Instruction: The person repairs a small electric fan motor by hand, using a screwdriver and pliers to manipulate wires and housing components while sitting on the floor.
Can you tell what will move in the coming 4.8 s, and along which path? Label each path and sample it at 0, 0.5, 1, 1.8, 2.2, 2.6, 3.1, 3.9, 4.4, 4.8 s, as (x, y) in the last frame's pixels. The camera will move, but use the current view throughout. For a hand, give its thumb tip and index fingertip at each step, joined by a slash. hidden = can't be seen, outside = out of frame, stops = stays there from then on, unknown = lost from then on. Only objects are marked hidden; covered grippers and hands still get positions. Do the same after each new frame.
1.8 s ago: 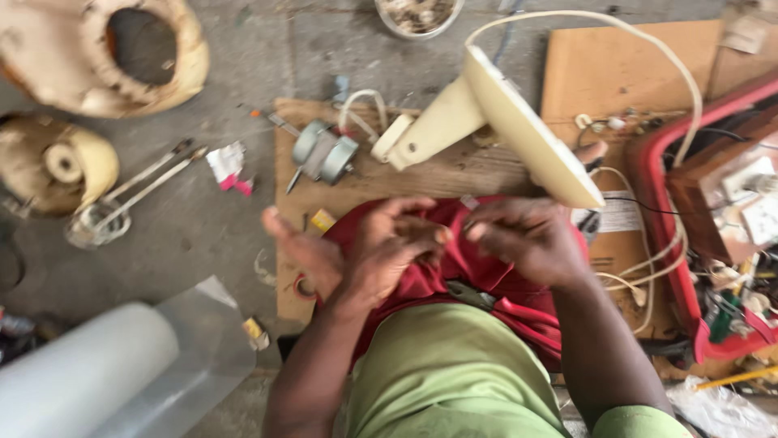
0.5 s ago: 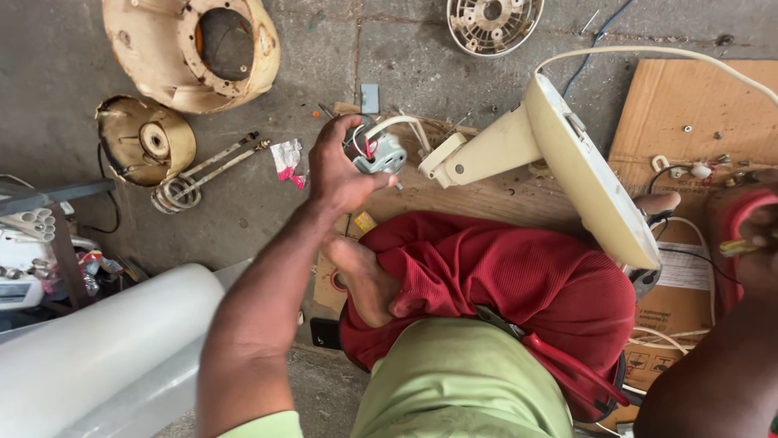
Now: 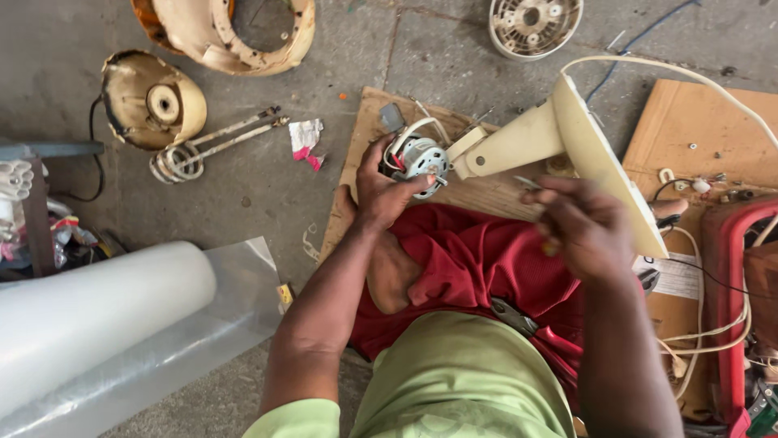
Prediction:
small metal fan motor: (421, 163) (409, 185) (410, 184) (405, 185) (397, 173) (396, 180) (397, 177) (407, 191) (416, 185) (430, 174)
yellow-handled screwdriver: (540, 204) (471, 182) (471, 183) (466, 175) (459, 174) (437, 164) (452, 165) (434, 177) (546, 152) (626, 134)
long thin metal bolt: hidden (427, 180) (425, 179) (422, 174) (419, 172) (417, 171) (414, 169) (416, 186) hidden hidden
left hand: (431, 177)/(399, 135) (410, 165)/(409, 164) (402, 159)/(405, 161) (403, 166)/(401, 161) (418, 185)/(397, 169) (416, 188)/(395, 157) (397, 173)/(381, 152) (405, 187)/(387, 171) (419, 166)/(404, 153) (438, 194)/(407, 147)
right hand: (548, 195)/(540, 184) (439, 193)/(437, 185) (438, 192)/(437, 185) (426, 185)/(438, 173) (426, 185)/(434, 176) (427, 183)/(418, 155) (426, 177)/(431, 163) (424, 204)/(423, 173) (420, 201)/(419, 176) (519, 174)/(518, 143)

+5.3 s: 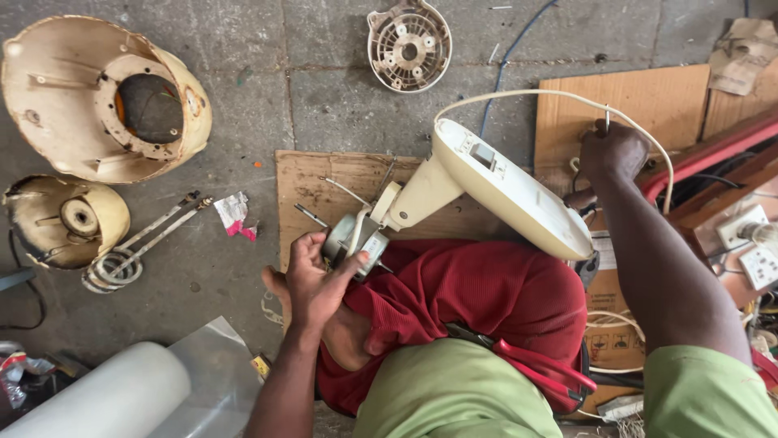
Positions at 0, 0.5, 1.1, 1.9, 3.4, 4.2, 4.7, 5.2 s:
small metal fan motor: (356, 243) (354, 242) (347, 277) (347, 270) (344, 269) (359, 263) (362, 258) (362, 255)
yellow-handled screwdriver: (607, 123) (607, 147) (343, 231) (361, 233) (363, 245) (398, 302) (389, 302) (378, 294)
left hand: (358, 256)/(326, 233) (353, 249)/(322, 227) (331, 267)/(317, 249) (320, 259)/(320, 255) (372, 294)/(323, 257) (347, 261)/(335, 253) (345, 256)/(334, 248) (344, 254)/(333, 246)
right hand: (588, 134)/(599, 124) (586, 173)/(591, 168) (327, 256)/(327, 247) (346, 254)/(352, 242) (353, 278)/(347, 245) (390, 309)/(389, 290) (382, 306)/(380, 289) (370, 301)/(377, 283)

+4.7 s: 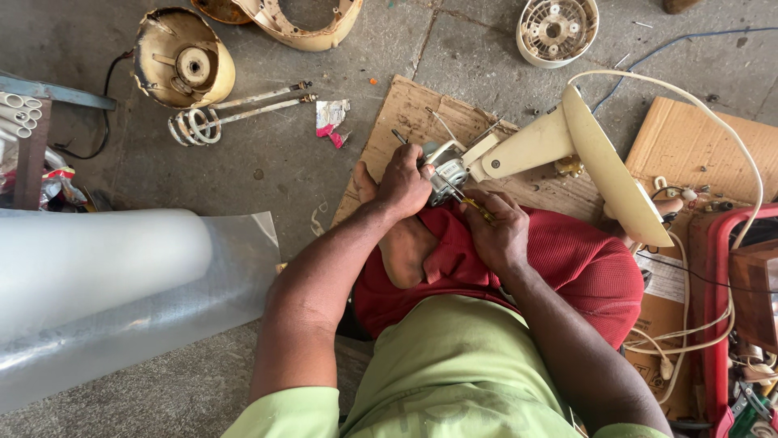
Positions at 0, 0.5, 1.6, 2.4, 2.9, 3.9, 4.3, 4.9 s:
yellow-handled screwdriver: (474, 206) (465, 196) (456, 190) (463, 194) (456, 194) (449, 193) (445, 187) (457, 201)
right hand: (466, 207)/(469, 191) (457, 197)/(465, 188) (457, 190)/(458, 202) (454, 200)/(464, 191) (449, 189)/(456, 199) (445, 190)/(449, 199) (450, 187)/(454, 187) (454, 189)/(450, 200)

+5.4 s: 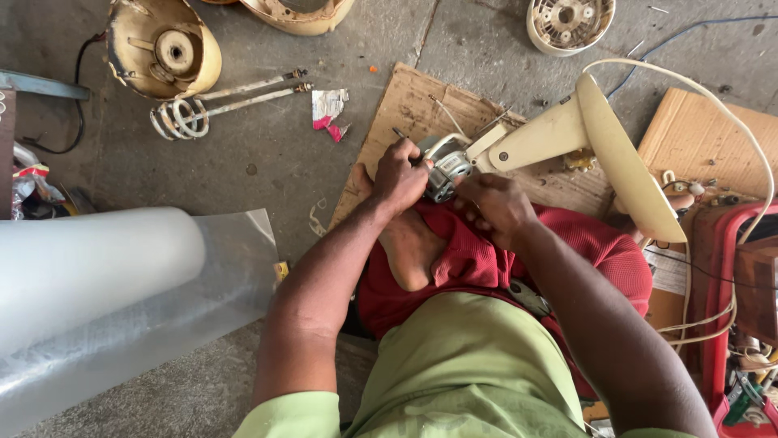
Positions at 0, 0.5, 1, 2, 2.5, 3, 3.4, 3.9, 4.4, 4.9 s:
small metal fan motor: (446, 169) (442, 167) (440, 167) (446, 149) (447, 158) (453, 149) (447, 153) stops
yellow-handled screwdriver: (455, 184) (450, 183) (456, 189) (469, 187) (450, 173) (446, 155) (443, 158) (443, 161) stops
left hand: (429, 160)/(417, 153) (426, 156)/(414, 153) (439, 154)/(415, 157) (438, 136)/(416, 148) (440, 136)/(417, 134) (443, 133)/(425, 137) (445, 138)/(422, 143) (441, 141)/(421, 145) stops
right hand: (463, 175)/(463, 176) (458, 176)/(455, 186) (452, 189)/(442, 182) (460, 173)/(456, 178) (459, 181)/(451, 169) (453, 172)/(448, 160) (451, 173)/(445, 160) (448, 174)/(447, 162) (448, 177)/(447, 175) (450, 172)/(444, 174)

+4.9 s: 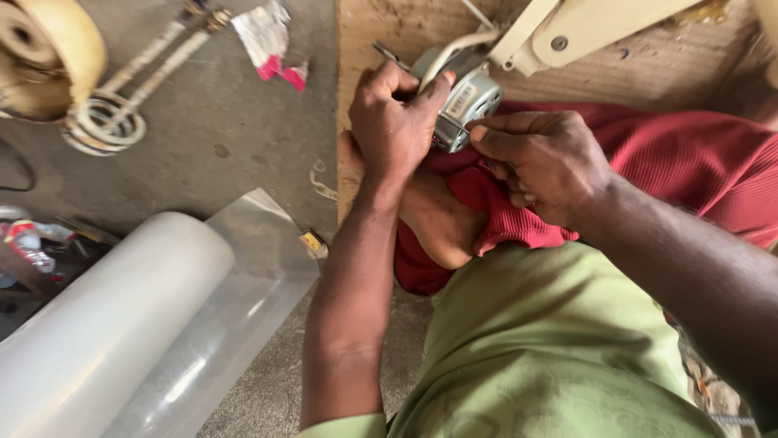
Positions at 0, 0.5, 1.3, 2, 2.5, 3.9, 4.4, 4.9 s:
small metal fan motor: (457, 97) (462, 113) (468, 100) (461, 101) (457, 96) (456, 92) (463, 128) (442, 107)
yellow-handled screwdriver: (462, 127) (474, 145) (474, 137) (468, 128) (466, 132) (467, 139) (485, 158) (541, 103)
left hand: (445, 80)/(415, 97) (458, 156)/(426, 96) (454, 118)/(429, 80) (448, 128)/(426, 95) (448, 129)/(427, 95) (448, 130)/(427, 99) (448, 148)/(425, 115) (467, 147)/(388, 81)
right hand: (478, 139)/(468, 137) (482, 150)/(477, 145) (488, 157)/(479, 139) (478, 150)/(474, 131) (476, 151)/(474, 134) (479, 154)/(478, 141) (488, 170)/(492, 172) (516, 140)/(529, 121)

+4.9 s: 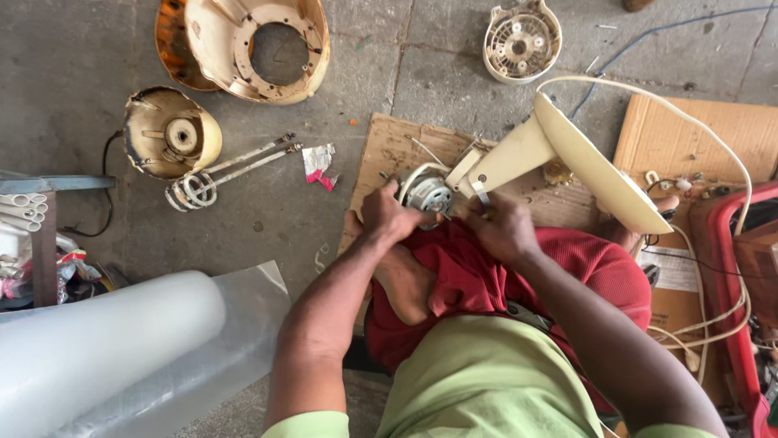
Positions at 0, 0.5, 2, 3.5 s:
small metal fan motor: (427, 195) (438, 171) (435, 168) (436, 164)
cream plastic fan stand with base: (565, 152) (572, 128) (567, 99) (568, 93)
yellow-handled screwdriver: (483, 197) (478, 186) (488, 171) (486, 169)
left hand: (440, 217)/(397, 179) (463, 180)/(419, 170) (462, 178)/(416, 170) (462, 173)/(409, 160)
right hand: (469, 216)/(477, 208) (467, 185)/(473, 182) (467, 174)/(468, 198) (466, 178)/(465, 193)

